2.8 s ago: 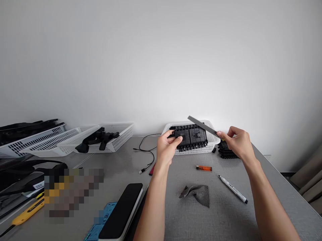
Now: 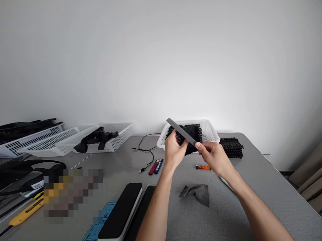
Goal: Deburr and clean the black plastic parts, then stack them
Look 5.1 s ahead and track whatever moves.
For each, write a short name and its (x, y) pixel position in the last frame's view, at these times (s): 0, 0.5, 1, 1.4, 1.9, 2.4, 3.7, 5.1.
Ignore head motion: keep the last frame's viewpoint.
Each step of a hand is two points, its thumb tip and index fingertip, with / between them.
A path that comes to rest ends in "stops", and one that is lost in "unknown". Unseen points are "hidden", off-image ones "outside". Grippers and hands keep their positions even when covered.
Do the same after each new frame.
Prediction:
black ridged plastic part: (190, 139) (189, 141) (189, 142) (184, 136) (195, 142) (193, 139) (190, 141) (189, 140)
metal file with black and yellow handle: (191, 140) (196, 134) (199, 132) (203, 133) (214, 128) (194, 142) (204, 136) (211, 131)
left hand: (189, 138)/(186, 133) (187, 137)/(183, 131) (186, 137)/(182, 131) (182, 133)/(171, 131) (193, 141)/(190, 137) (192, 140)/(188, 138) (188, 140)/(184, 135) (189, 139)/(184, 135)
right hand: (196, 143)/(204, 157) (201, 139)/(208, 153) (205, 137)/(210, 150) (197, 143)/(203, 147) (206, 135)/(209, 137) (197, 144)/(208, 150) (209, 137)/(222, 147) (216, 132)/(227, 143)

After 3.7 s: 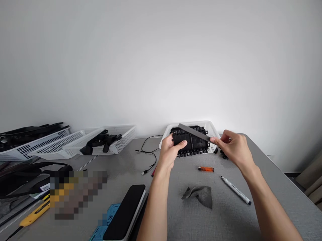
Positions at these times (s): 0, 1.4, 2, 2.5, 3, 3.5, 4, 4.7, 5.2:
black ridged plastic part: (191, 142) (191, 141) (190, 140) (190, 141) (198, 144) (200, 145) (201, 152) (195, 140) (195, 145)
metal file with black and yellow handle: (205, 137) (212, 132) (213, 132) (209, 133) (217, 129) (218, 127) (216, 131) (215, 135) (209, 131)
left hand: (189, 141)/(185, 136) (190, 140)/(185, 136) (189, 140)/(184, 135) (189, 140)/(185, 134) (196, 143)/(191, 137) (198, 145)/(192, 140) (198, 143)/(197, 140) (187, 138)/(180, 140) (196, 140)/(191, 134)
right hand: (210, 138)/(223, 147) (217, 133)/(229, 144) (215, 133)/(228, 144) (213, 135)/(225, 144) (212, 133)/(218, 132) (211, 133)/(214, 137) (206, 140)/(215, 145) (209, 144)/(210, 139) (208, 136)/(209, 143)

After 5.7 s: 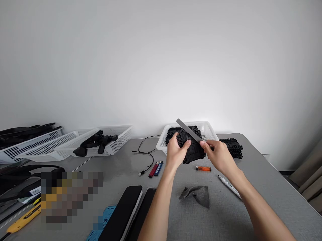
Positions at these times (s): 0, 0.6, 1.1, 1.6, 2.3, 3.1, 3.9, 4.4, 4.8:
black ridged plastic part: (192, 147) (190, 145) (189, 145) (188, 144) (191, 145) (195, 132) (191, 130) stops
metal file with black and yellow handle: (198, 139) (196, 140) (196, 139) (197, 138) (212, 136) (220, 132) (205, 143) stops
left hand: (191, 141)/(185, 134) (188, 140)/(183, 132) (187, 139)/(180, 132) (185, 139)/(180, 133) (190, 143)/(185, 145) (187, 134)/(188, 130) (186, 138)/(184, 127) stops
right hand: (200, 142)/(208, 155) (199, 143)/(207, 157) (200, 143)/(207, 155) (199, 142)/(207, 155) (206, 133)/(204, 142) (207, 135)/(213, 135) (206, 145)/(214, 154) (203, 144)/(213, 153) (204, 143)/(215, 152)

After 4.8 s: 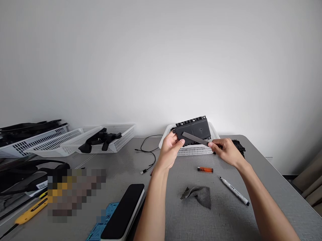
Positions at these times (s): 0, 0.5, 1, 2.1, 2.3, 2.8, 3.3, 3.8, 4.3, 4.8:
black ridged plastic part: (193, 131) (194, 131) (198, 139) (188, 136) (188, 137) (187, 137) (184, 136) (197, 132) (208, 136) (204, 155)
metal file with black and yellow handle: (206, 143) (208, 142) (217, 135) (213, 142) (213, 142) (214, 142) (219, 140) (216, 144) (216, 147) (209, 146)
left hand: (188, 138)/(187, 128) (188, 139)/(188, 129) (195, 139)/(193, 133) (186, 136)/(181, 131) (186, 137)/(182, 132) (184, 136)/(179, 131) (183, 136)/(179, 131) (195, 136)/(192, 132) (213, 157)/(210, 143) (200, 147)/(195, 142)
right hand: (208, 143)/(218, 153) (209, 143)/(220, 152) (208, 137)/(210, 139) (213, 140)/(225, 149) (214, 140)/(224, 148) (215, 140)/(226, 148) (218, 138)/(230, 146) (209, 133)/(209, 137) (211, 132)/(211, 140) (200, 145)/(198, 146)

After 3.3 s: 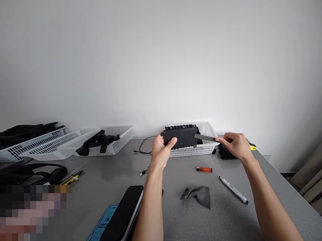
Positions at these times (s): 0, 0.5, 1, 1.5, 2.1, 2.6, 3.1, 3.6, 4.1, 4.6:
black ridged plastic part: (181, 137) (194, 132) (205, 136) (201, 156) (190, 144) (186, 144) (187, 144) (189, 145) (193, 147) (196, 143)
metal file with black and yellow handle: (217, 140) (213, 144) (213, 147) (206, 146) (209, 145) (210, 146) (210, 147) (215, 137) (210, 139) (220, 139)
left hand: (180, 136)/(175, 132) (192, 137)/(188, 132) (209, 158)/(207, 143) (197, 147)/(192, 142) (181, 142)/(176, 140) (179, 143)/(172, 140) (180, 143)/(173, 141) (180, 142)/(174, 141) (185, 149)/(186, 144) (182, 146)/(184, 146)
right hand: (215, 138)/(227, 146) (205, 133)/(206, 137) (207, 132)/(209, 140) (197, 145)/(195, 146) (208, 144)/(225, 154) (207, 146)/(221, 158) (208, 146)/(221, 158) (209, 141)/(225, 150) (198, 147)/(211, 151) (208, 137)/(208, 140)

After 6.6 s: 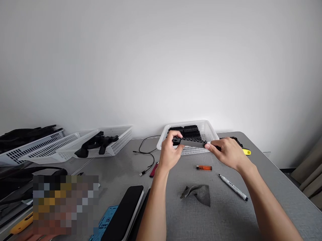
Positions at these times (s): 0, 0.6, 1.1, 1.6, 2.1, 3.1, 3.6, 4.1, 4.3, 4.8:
black ridged plastic part: (190, 141) (188, 139) (190, 139) (189, 134) (194, 137) (184, 134) (185, 134) (188, 136) stops
metal file with black and yellow handle: (207, 145) (218, 137) (214, 137) (200, 150) (216, 138) (215, 156) (215, 165) stops
gray cloth: (198, 193) (198, 193) (198, 193) (198, 193) (198, 193) (198, 193) (198, 193) (198, 193) (192, 194) (208, 138)
left hand: (181, 144)/(181, 138) (185, 140)/(179, 134) (187, 136)/(182, 133) (186, 135)/(183, 135) (187, 134)/(190, 128) (181, 133)/(181, 132) (182, 133)/(182, 130) (184, 134)/(184, 133) (184, 134)/(184, 134) (185, 134)/(185, 132)
right hand: (205, 145)/(220, 156) (215, 138)/(227, 148) (201, 141)/(206, 144) (193, 152)/(196, 147) (203, 138)/(204, 139) (218, 158)/(218, 159) (212, 164)/(211, 166) (201, 174)/(196, 171) (189, 198)/(184, 193) (205, 135)/(203, 132)

